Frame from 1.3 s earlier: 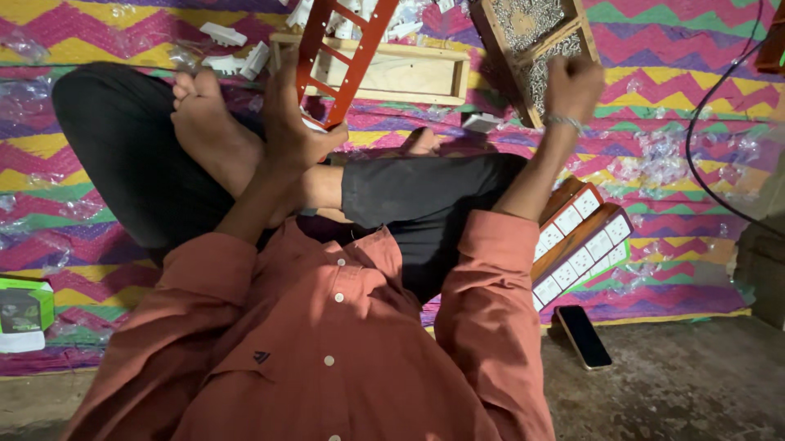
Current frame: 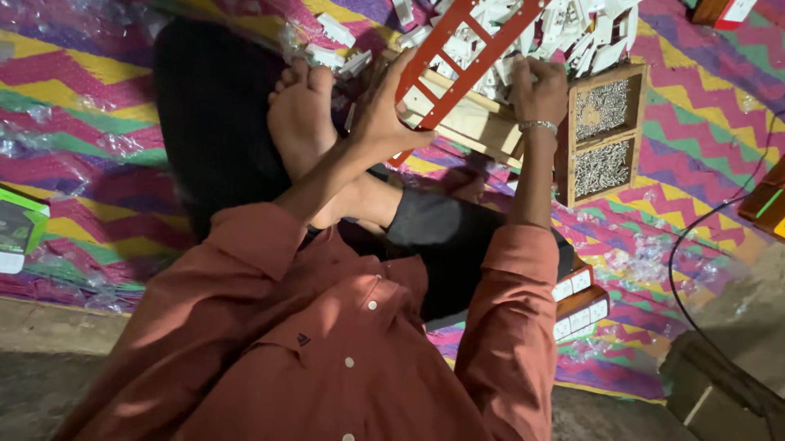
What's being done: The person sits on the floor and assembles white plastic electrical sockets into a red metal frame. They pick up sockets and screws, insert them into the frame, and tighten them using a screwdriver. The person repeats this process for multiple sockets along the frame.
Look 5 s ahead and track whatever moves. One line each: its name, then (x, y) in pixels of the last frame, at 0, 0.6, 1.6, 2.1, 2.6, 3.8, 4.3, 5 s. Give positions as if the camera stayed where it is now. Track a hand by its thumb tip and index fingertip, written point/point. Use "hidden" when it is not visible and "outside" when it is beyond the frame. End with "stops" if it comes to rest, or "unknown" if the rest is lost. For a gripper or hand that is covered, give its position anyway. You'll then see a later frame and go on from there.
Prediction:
red slotted metal frame: (456, 61) (451, 52) (499, 36) (508, 54) (506, 137) (504, 145) (478, 113) (474, 120)
white plastic socket: hidden hidden hidden (599, 112) (469, 155) (432, 144) (417, 133) (413, 134)
left hand: (429, 132)/(409, 47) (432, 125)/(412, 50) (431, 132)/(419, 52) (427, 124)/(407, 53) (424, 174)/(440, 106) (423, 176)/(441, 121) (414, 160)/(421, 97) (418, 143)/(416, 111)
right hand: (515, 56)/(524, 56) (506, 69)/(525, 51) (501, 51)/(510, 34) (597, 120)/(620, 111) (483, 155)/(494, 136) (446, 162)/(454, 177) (624, 119)/(630, 105) (594, 164)/(602, 165)

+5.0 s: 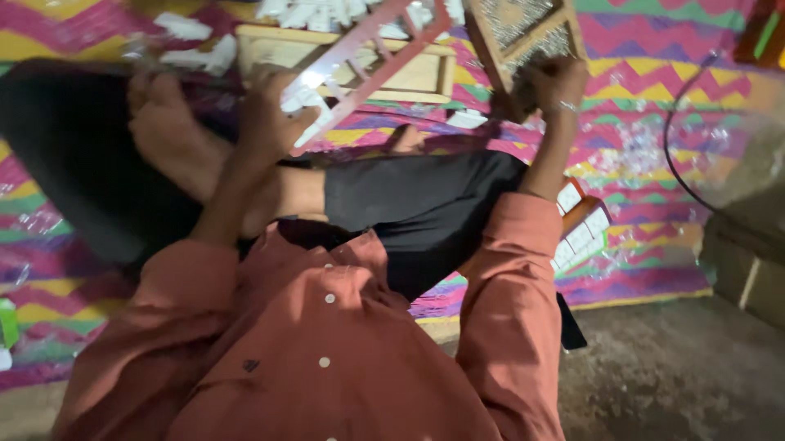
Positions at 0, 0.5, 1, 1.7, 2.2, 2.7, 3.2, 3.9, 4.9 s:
red slotted metal frame: (365, 61) (376, 54) (379, 53) (376, 53) (382, 72) (273, 48) (267, 58) (298, 62) (317, 72)
white plastic socket: (307, 102) (324, 102) (325, 104) (321, 110) (322, 108) (276, 92) (278, 117) (302, 120) (318, 122)
left hand: (317, 110)/(298, 76) (324, 104)/(308, 73) (319, 108)/(313, 71) (311, 103)/(309, 71) (315, 95)/(306, 81) (273, 88)/(296, 86) (273, 118)/(309, 112) (298, 125)/(328, 124) (311, 119)/(325, 129)
right hand: (525, 61)/(535, 58) (370, 98)/(372, 91) (326, 95)/(323, 87) (323, 97)/(326, 95) (364, 77)/(367, 75) (513, 7)/outside (495, 8)/outside (354, 117)/(354, 110) (315, 131)/(318, 123)

